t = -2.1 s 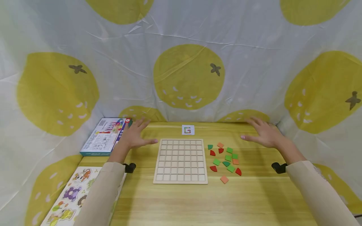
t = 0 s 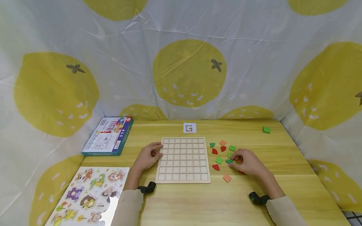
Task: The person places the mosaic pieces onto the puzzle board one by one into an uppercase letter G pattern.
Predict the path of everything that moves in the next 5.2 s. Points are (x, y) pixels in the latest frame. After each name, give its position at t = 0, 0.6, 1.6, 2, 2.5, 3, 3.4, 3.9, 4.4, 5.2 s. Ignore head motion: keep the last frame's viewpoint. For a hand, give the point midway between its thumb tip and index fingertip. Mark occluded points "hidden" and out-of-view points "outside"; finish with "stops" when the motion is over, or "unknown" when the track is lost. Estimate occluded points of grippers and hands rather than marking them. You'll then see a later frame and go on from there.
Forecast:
dark green quarter-circle tile: (229, 161) (229, 162) (200, 148) (185, 146) (173, 146) stops
right hand: (227, 165) (227, 164) (198, 150) (182, 148) (170, 147) (168, 147) (168, 146) (176, 144) (197, 145) (228, 148)

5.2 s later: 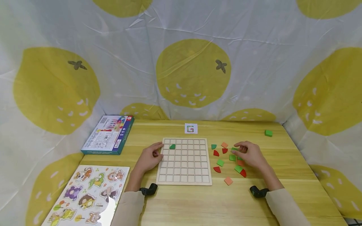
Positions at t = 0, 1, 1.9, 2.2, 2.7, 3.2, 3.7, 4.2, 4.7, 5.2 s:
light green square tile: (234, 149) (235, 149) (224, 143) (214, 143) (195, 144) (183, 146) (179, 146) stops
right hand: (230, 150) (233, 150) (223, 145) (212, 145) (193, 146) (180, 147) (176, 147) (176, 147) (186, 145) (207, 142)

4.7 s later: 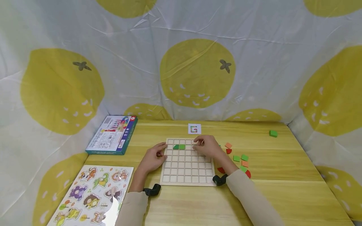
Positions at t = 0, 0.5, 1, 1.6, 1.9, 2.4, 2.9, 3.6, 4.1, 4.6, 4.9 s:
orange square tile: (228, 146) (228, 146) (228, 146) (233, 144) (232, 144) (232, 144) (223, 140) (194, 145) stops
right hand: (190, 146) (211, 142) (224, 144) (231, 145) (231, 146) (231, 145) (220, 142) (191, 147) stops

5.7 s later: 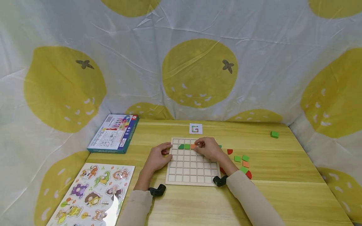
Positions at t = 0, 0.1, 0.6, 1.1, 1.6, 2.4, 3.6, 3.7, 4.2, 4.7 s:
dark green quarter-circle tile: (221, 146) (221, 146) (221, 146) (221, 146) (220, 147) (223, 146) (221, 145) (219, 145) (207, 145) (200, 146)
right hand: (191, 147) (192, 147) (206, 146) (219, 147) (219, 147) (220, 147) (217, 147) (215, 147) (203, 146) (196, 148)

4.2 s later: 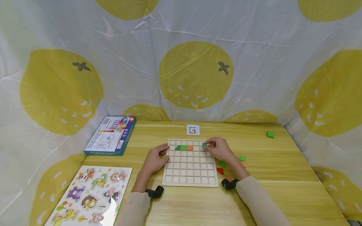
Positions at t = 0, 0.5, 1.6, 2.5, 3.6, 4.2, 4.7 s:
dark green quarter-circle tile: (204, 146) (197, 147) stops
right hand: (200, 147) (193, 149) (195, 148) (230, 153) (244, 158) (242, 156) (238, 155)

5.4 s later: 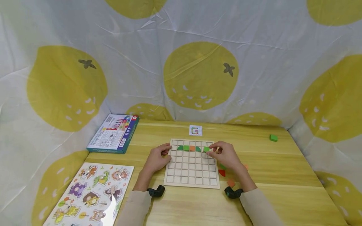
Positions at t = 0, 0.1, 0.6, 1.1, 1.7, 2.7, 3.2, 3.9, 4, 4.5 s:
light green square tile: (206, 149) (201, 149) (184, 151) (180, 153) stops
right hand: (204, 152) (199, 152) (181, 154) (178, 154) (177, 153) (203, 153) (228, 158) (244, 167) stops

